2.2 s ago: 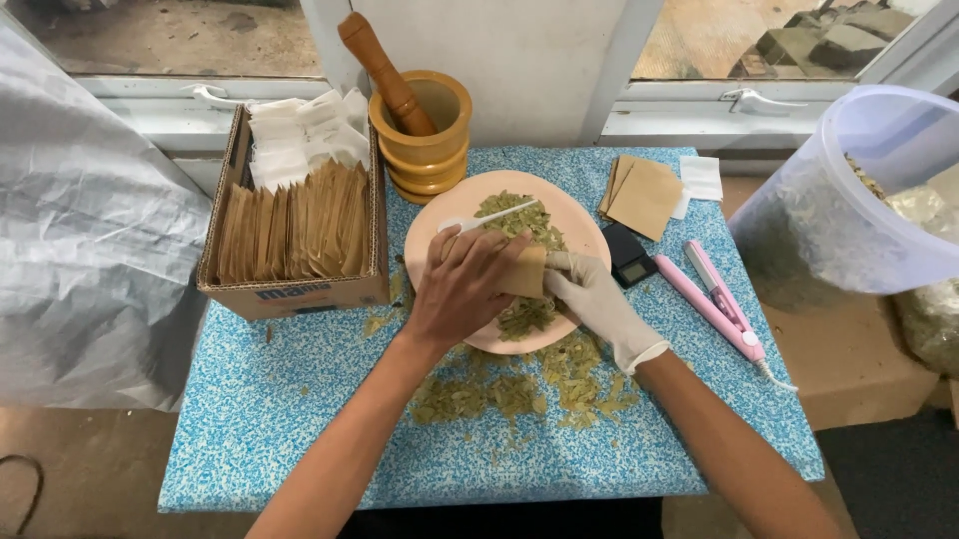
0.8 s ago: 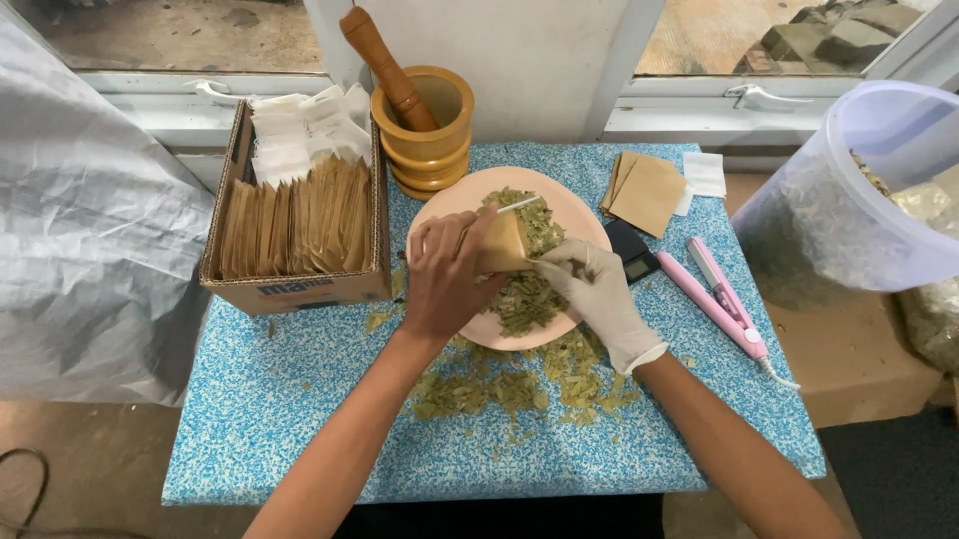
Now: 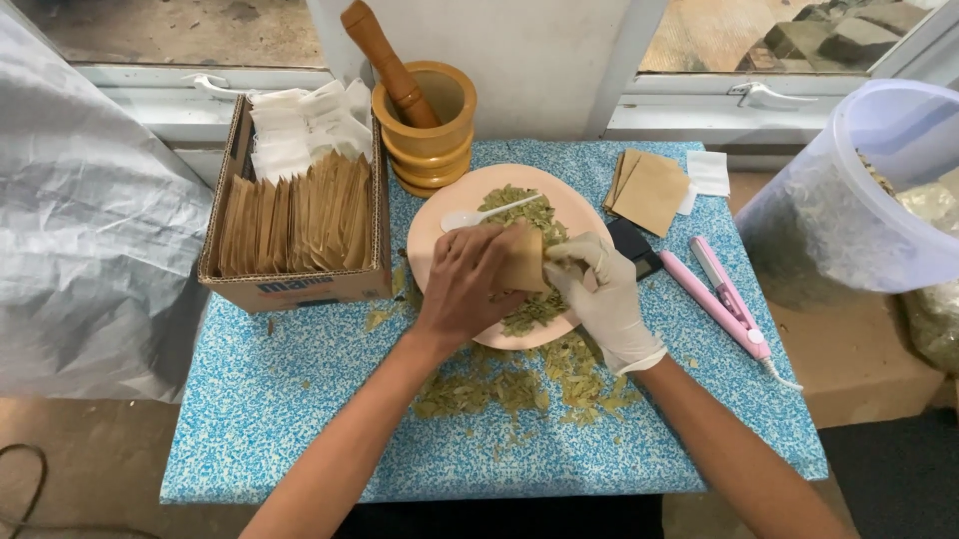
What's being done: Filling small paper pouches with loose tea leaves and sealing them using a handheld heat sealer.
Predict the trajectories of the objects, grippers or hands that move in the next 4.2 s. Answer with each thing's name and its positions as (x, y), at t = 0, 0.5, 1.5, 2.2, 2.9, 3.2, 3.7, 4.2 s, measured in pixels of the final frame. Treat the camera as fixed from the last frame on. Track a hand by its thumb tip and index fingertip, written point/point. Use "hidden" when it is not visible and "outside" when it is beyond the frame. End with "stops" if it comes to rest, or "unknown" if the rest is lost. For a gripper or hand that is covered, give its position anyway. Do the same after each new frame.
left hand: (524, 289)/(520, 228) (529, 293)/(521, 237) (530, 294)/(526, 230) (544, 296)/(516, 219) (540, 305)/(527, 236) (541, 309)/(531, 240) (527, 292)/(515, 225) (537, 300)/(515, 219)
right hand: (548, 261)/(549, 255) (550, 257)/(559, 258) (564, 300)/(551, 263) (537, 359)/(544, 263) (561, 354)/(616, 251) (529, 341)/(542, 276) (537, 313)/(562, 248) (554, 274)/(536, 245)

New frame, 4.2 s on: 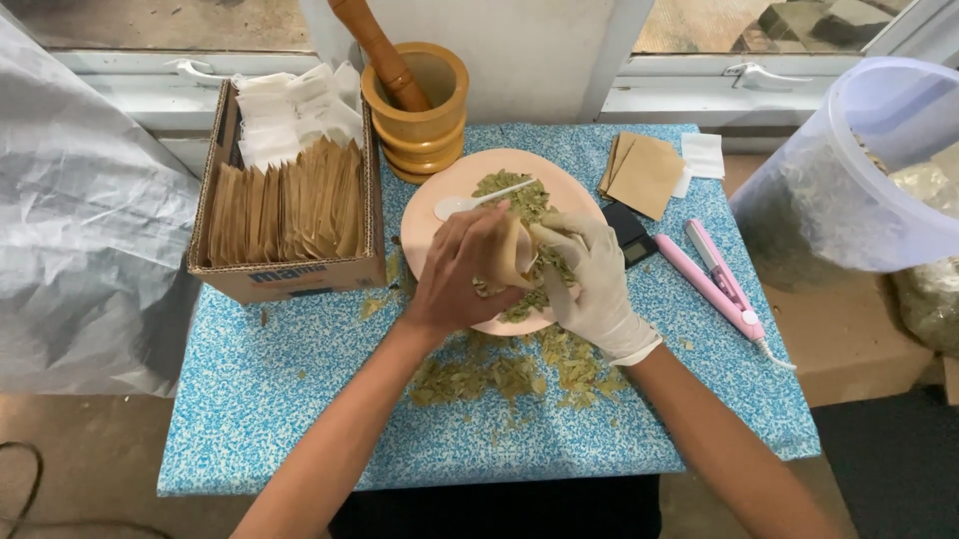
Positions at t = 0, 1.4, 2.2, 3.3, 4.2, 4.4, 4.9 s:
brown paper pouch: (505, 253) (519, 266) (521, 266) (521, 267) (509, 255) stops
left hand: (533, 285)/(510, 203) (540, 298)/(531, 226) (539, 297)/(531, 226) (537, 299)/(534, 230) (532, 287)/(513, 212) (534, 290)/(520, 217) (531, 287)/(517, 222)
right hand: (550, 258)/(531, 229) (555, 253)/(578, 280) (555, 247)/(551, 246) (555, 249)/(534, 259) (587, 268)/(540, 261) (575, 265)/(545, 273) (570, 266)/(527, 254)

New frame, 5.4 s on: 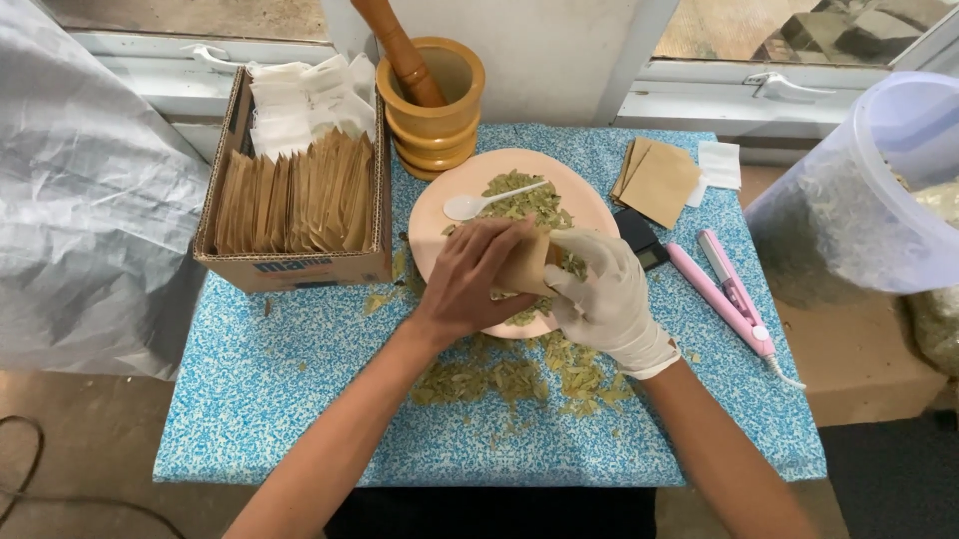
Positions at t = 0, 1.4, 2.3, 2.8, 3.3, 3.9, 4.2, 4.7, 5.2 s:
brown paper pouch: (524, 262) (521, 254) (508, 237) (517, 247) (512, 281) (497, 244) (509, 252) (517, 249) (520, 248)
pink handheld heat sealer: (724, 293) (701, 300) (614, 291) (582, 249) (578, 276) (571, 261) stops
left hand: (541, 292)/(535, 224) (540, 290)/(521, 216) (526, 261)/(495, 188) (538, 273)/(502, 201) (528, 267)/(515, 251) (493, 226)/(492, 224) (513, 246)/(519, 237) (517, 243)/(522, 234) (514, 236)/(524, 229)
right hand: (571, 293)/(530, 268) (660, 267)/(684, 243) (577, 294)/(579, 260) (552, 241)/(560, 220) (551, 272)/(565, 231) (546, 280)/(567, 233) (547, 270)/(564, 239) (541, 276)/(563, 246) (537, 280)/(555, 246)

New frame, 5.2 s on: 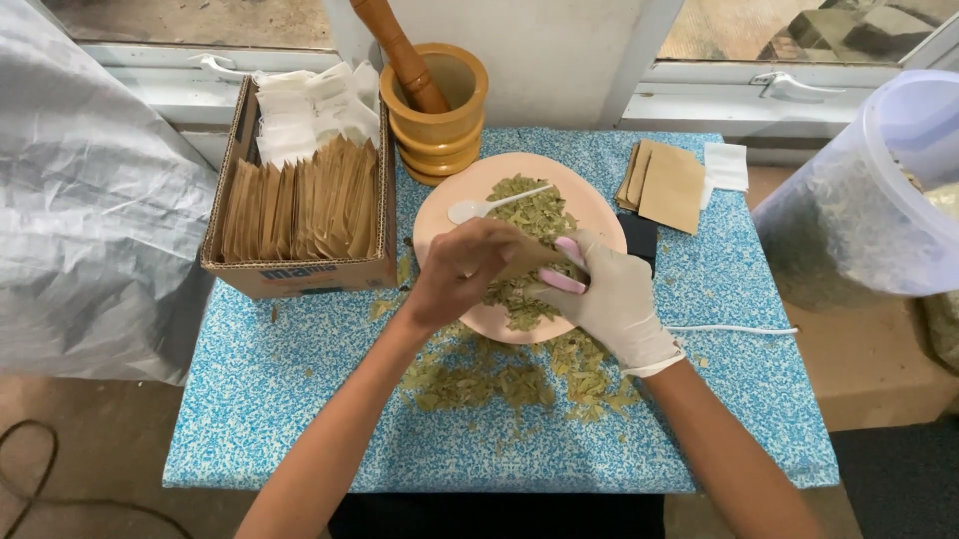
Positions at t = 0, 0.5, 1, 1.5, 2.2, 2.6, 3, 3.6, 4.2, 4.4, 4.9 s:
left hand: (517, 242)/(528, 236) (524, 255)/(537, 246) (530, 258)/(543, 253) (524, 271)/(528, 255) (522, 270)/(533, 259) (523, 268)/(533, 256) (524, 263)/(536, 254) (525, 264)/(538, 251) (524, 270)/(534, 258) (523, 265)/(531, 252) (526, 258)/(531, 246)
right hand: (541, 285)/(559, 252) (534, 286)/(567, 279) (528, 289)/(566, 286) (526, 285)/(566, 282) (530, 282)/(567, 288) (533, 282)/(563, 282) (535, 278)/(564, 282) (536, 283)/(561, 280) (536, 283)/(569, 282) (539, 278)/(569, 281) (543, 277)/(565, 273)

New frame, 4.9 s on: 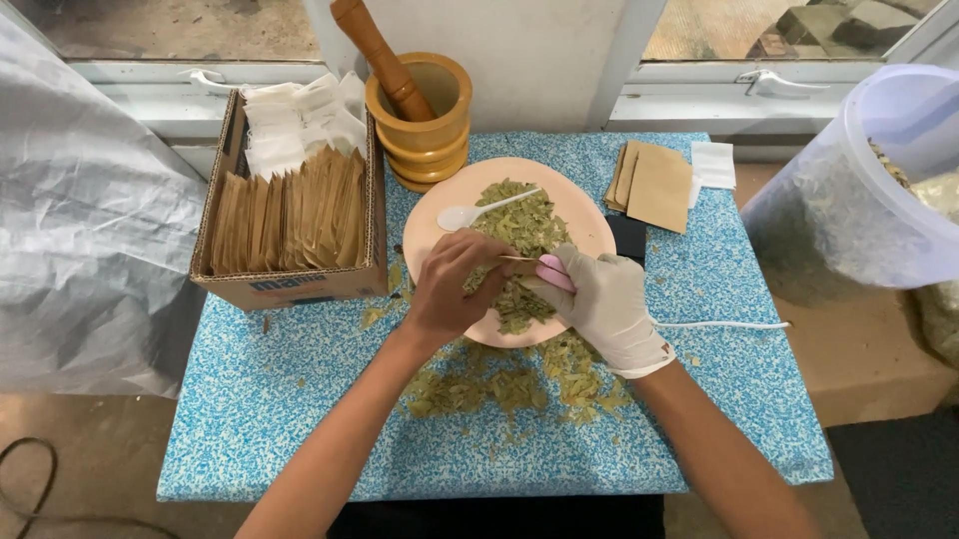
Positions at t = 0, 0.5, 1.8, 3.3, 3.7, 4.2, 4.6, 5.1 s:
right hand: (531, 280)/(554, 276) (527, 280)/(561, 288) stops

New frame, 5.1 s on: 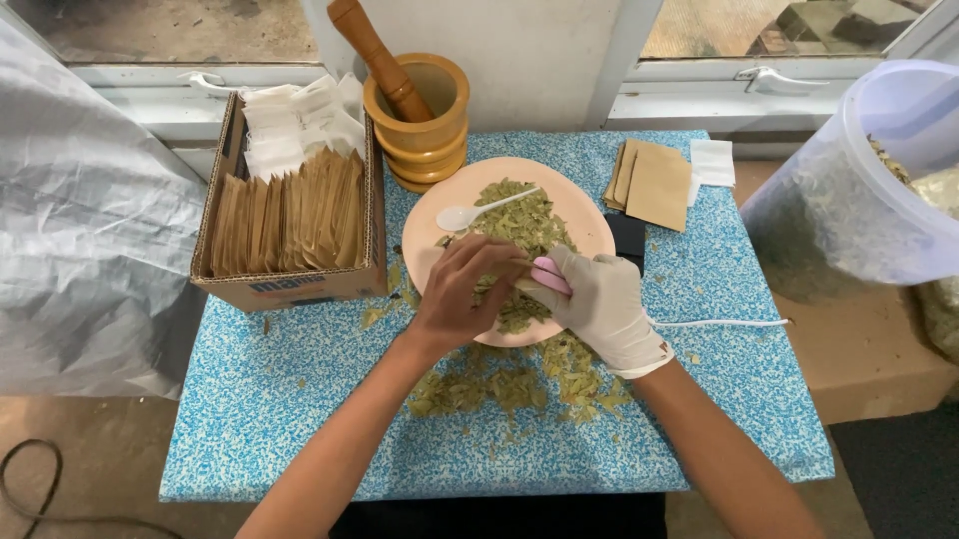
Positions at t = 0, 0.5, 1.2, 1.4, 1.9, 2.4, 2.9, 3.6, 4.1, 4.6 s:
brown paper pouch: (517, 268) (519, 271) (517, 273) (516, 271) (518, 271) (520, 270) (519, 270) (525, 271) (533, 272) (536, 275)
right hand: (524, 282)/(561, 288) (522, 283)/(563, 292) (521, 287)/(548, 284) (521, 290)/(548, 286) (523, 290)/(552, 291) (521, 288)/(549, 287) (523, 287)/(548, 285) (526, 283)/(565, 292) (522, 292)/(563, 284) (514, 299)/(552, 278)

